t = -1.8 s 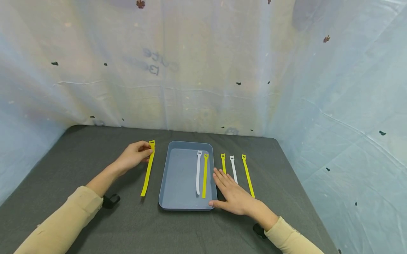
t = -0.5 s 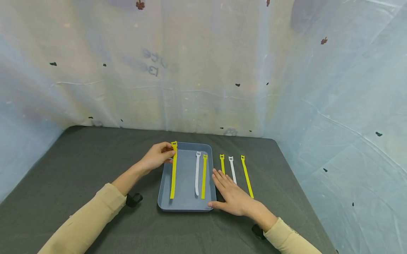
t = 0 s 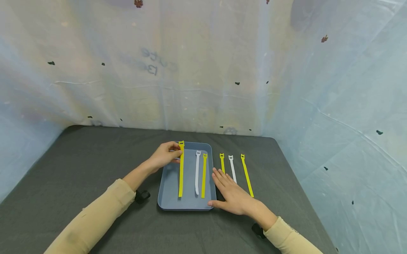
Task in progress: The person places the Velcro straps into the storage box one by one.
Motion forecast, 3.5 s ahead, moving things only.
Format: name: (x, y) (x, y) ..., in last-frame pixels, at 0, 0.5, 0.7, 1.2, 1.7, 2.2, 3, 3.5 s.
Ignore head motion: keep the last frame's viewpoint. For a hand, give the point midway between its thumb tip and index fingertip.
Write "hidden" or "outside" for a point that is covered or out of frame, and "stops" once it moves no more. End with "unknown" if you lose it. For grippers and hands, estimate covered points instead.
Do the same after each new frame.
yellow Velcro strap: (182, 169) (187, 170) (186, 170) (189, 171) stops
left hand: (179, 152) (183, 153) (183, 153) (187, 153) (188, 156) (188, 157) (189, 156) (188, 153)

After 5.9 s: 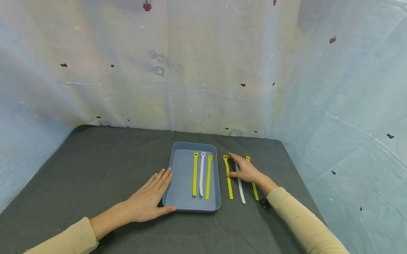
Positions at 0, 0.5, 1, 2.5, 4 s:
yellow Velcro strap: (228, 177) (228, 177) (228, 177) (228, 177) (224, 167)
right hand: (225, 164) (223, 163) (224, 164) (225, 164) (222, 151)

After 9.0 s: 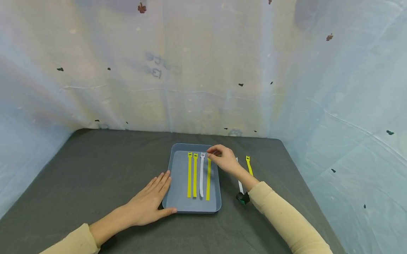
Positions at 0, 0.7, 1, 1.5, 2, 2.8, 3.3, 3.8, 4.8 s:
right hand: (205, 154) (225, 155) (231, 157) (234, 160) (234, 163) (234, 165) (234, 165) (234, 164) (231, 159)

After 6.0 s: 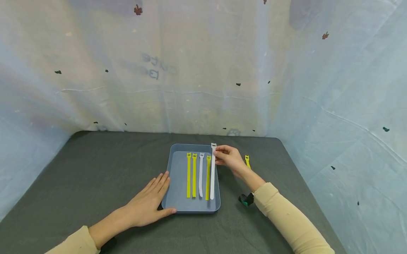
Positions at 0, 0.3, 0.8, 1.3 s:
white Velcro strap: (213, 171) (206, 171) (195, 172) (187, 173)
right hand: (211, 152) (205, 151) (195, 152) (187, 153)

